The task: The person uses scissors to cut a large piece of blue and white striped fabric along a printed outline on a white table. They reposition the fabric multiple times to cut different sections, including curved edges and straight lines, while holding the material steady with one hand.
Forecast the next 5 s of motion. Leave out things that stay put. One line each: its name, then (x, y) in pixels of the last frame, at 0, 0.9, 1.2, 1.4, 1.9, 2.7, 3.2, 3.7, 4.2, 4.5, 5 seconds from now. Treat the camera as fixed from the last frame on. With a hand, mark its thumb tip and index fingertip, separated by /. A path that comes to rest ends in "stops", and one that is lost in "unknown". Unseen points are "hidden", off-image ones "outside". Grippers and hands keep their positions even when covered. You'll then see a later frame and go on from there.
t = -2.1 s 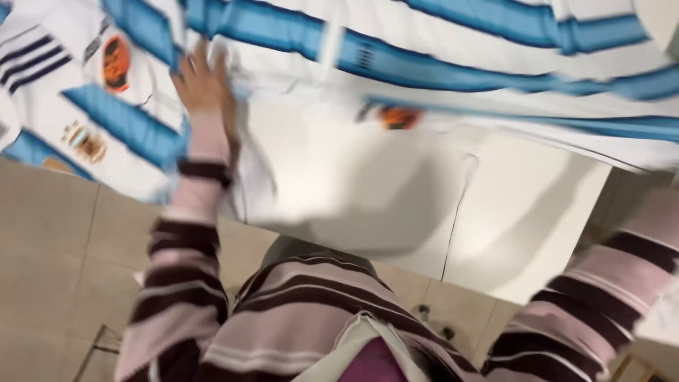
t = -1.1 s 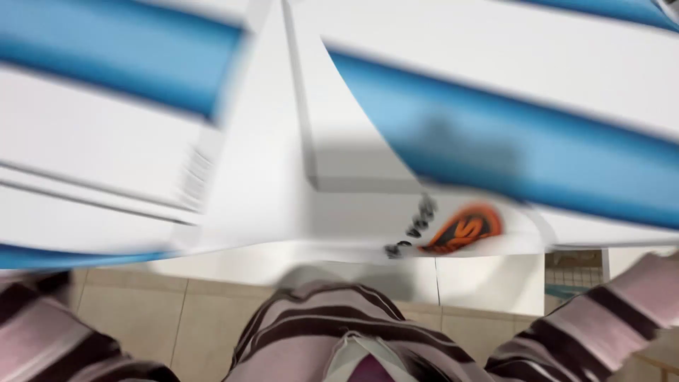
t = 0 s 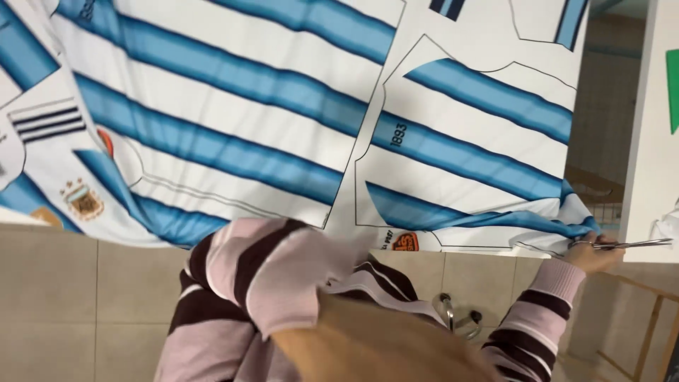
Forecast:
blue and white striped fabric: (308, 127) (347, 77) (317, 90) (297, 97) (391, 111) (363, 238) stops
metal scissors: (621, 245) (558, 79) (513, 49) (540, 127) (526, 227) (437, 270) (522, 316) (510, 319) (506, 359) (489, 308) (444, 324)
left hand: (380, 334)/(418, 299) outside unknown
right hand: (595, 233)/(610, 239) (540, 106)/(564, 78) (512, 71)/(535, 31) (546, 123)/(567, 106) (523, 245)/(542, 227) (445, 278)/(448, 263) (509, 319)/(527, 304) (498, 316)/(508, 305) (493, 354)/(494, 353) (477, 311)/(488, 310) (447, 330)/(450, 326)

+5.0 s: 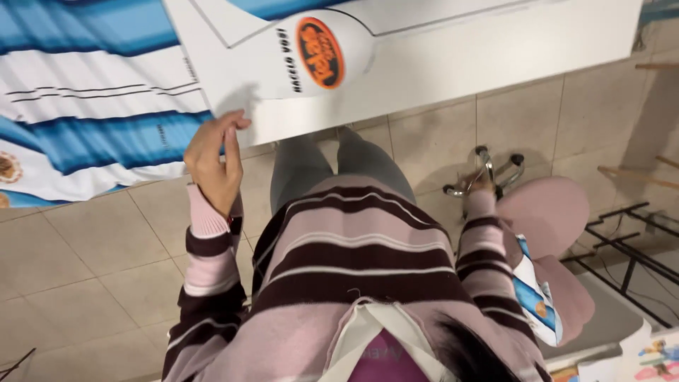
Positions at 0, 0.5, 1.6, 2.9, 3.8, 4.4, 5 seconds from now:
blue and white striped fabric: (191, 69) (191, 69) (191, 69) (231, 64) (254, 80) (263, 82) (277, 72)
metal scissors: (457, 165) (416, 190) (482, 165) (416, 118) (410, 103) (421, 101) (418, 88)
left hand: (229, 127)/(238, 116) (212, 170)/(218, 159) (195, 143)/(199, 129) (357, 140)/(367, 113) (357, 122)/(362, 100) (360, 122)/(365, 102) (363, 124)/(366, 104)
right hand: (458, 170)/(462, 165) (406, 199)/(407, 198) (484, 155)/(492, 150) (408, 137)/(408, 134) (405, 129)/(412, 131) (419, 131)/(431, 128) (420, 115)/(428, 115)

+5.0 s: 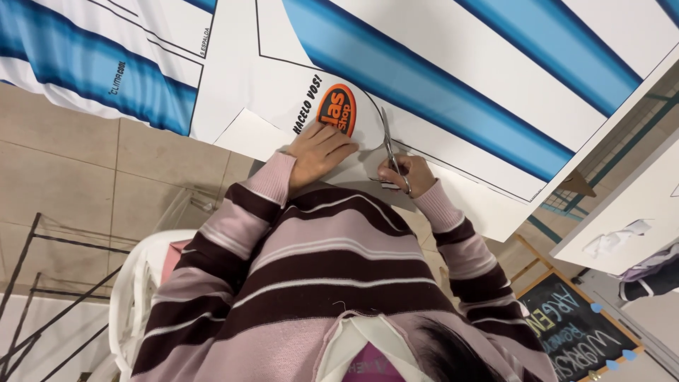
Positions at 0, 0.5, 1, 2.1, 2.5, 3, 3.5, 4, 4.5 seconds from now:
blue and white striped fabric: (297, 53) (306, 56) (317, 52) (334, 48) (341, 44) (352, 42) (363, 36) (364, 30) (364, 22)
metal scissors: (390, 149) (393, 146) (394, 139) (398, 140) (400, 133) (403, 130) (400, 120) (403, 116) (393, 109)
left hand: (338, 157)/(354, 143) (337, 156)/(354, 143) (336, 159)/(353, 146) (337, 161)/(354, 150) (340, 162)/(356, 153) stops
right hand: (380, 173)/(383, 175) (381, 174)/(390, 178) (387, 168)/(391, 172) (391, 166)/(398, 170) (390, 158)/(397, 160) (393, 161)/(409, 161) (391, 150)/(402, 148) (398, 149)/(413, 143) (388, 140)/(398, 134)

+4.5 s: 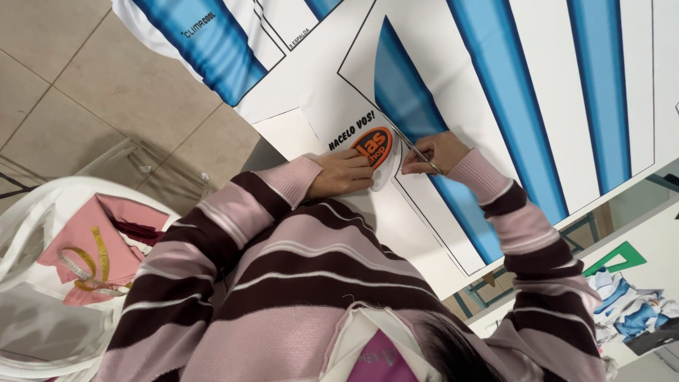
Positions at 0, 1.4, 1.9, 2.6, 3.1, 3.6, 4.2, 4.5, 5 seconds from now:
blue and white striped fabric: (408, 64) (411, 56) (414, 51) (417, 54) (416, 53) (421, 50) (421, 49) (404, 45) (374, 22)
metal scissors: (412, 144) (403, 129) (401, 125) (394, 121) (391, 118) (387, 115) (384, 108) (379, 112) (344, 118)
left hand: (356, 186)/(369, 181) (358, 188)/(363, 184) (361, 189)/(364, 186) (363, 190)/(367, 188) (362, 192)/(367, 190) (363, 192)/(367, 190) (366, 190)/(369, 189) (340, 176)/(346, 171) (275, 56)/(274, 0)
right hand: (404, 172)/(409, 167) (393, 155)/(401, 148) (395, 153)/(403, 149) (387, 152)/(392, 141) (391, 150)/(398, 142) (381, 145)/(385, 135) (381, 142)/(391, 135) (376, 147)/(385, 140) (332, 144)/(332, 153)

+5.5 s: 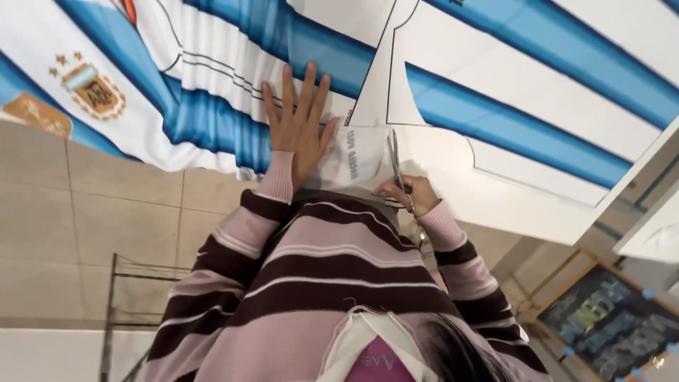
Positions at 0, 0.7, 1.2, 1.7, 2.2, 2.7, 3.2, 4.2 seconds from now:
blue and white striped fabric: (350, 69) (359, 81) (360, 80) (362, 78) (362, 72) (362, 73) (361, 71) (361, 67)
metal scissors: (398, 170) (399, 156) (399, 160) (403, 141) (404, 144) (409, 124) (407, 129) (411, 113)
right hand: (383, 186)/(381, 192) (380, 172)/(379, 176) (381, 177)/(381, 181) (384, 158)/(381, 162) (385, 163)/(384, 168) (389, 145)/(384, 151) (389, 147)/(387, 154) (392, 134)/(389, 143)

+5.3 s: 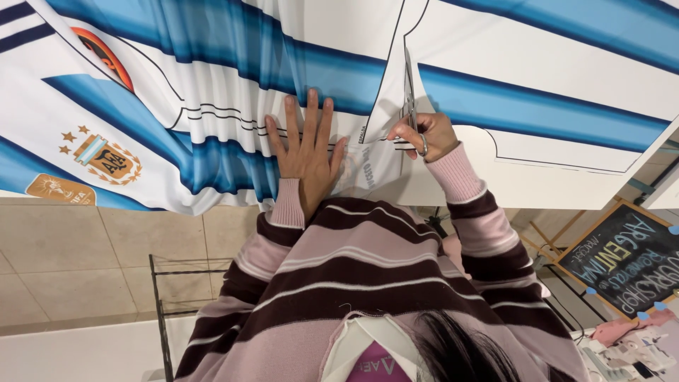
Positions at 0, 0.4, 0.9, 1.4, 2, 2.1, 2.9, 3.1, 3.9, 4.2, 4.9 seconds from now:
blue and white striped fabric: (350, 85) (351, 84) (352, 85) (351, 83) (345, 84) (346, 84) (339, 68) (344, 95) (307, 90) (315, 89) (310, 93)
metal scissors: (411, 101) (413, 93) (412, 79) (412, 83) (497, 117) (540, 112) (521, 184) (518, 204) (383, 175) (386, 167) (384, 169)
left hand: (343, 138)/(327, 98) (344, 138)/(328, 99) (344, 139)/(328, 99) (345, 139)/(329, 99) (334, 148)/(333, 141) (293, 116)/(289, 102) (280, 164)/(243, 118) (276, 176)/(248, 132) (362, 168)/(379, 137) stops
right hand: (394, 127)/(394, 138) (396, 121)/(393, 131) (393, 105)/(390, 119) (392, 108)/(392, 120) (476, 117)/(489, 107) (509, 120)/(543, 109) (497, 172)/(546, 177) (500, 189)/(522, 192) (367, 184)/(356, 188) (368, 177)/(360, 184) (364, 183)/(364, 190)

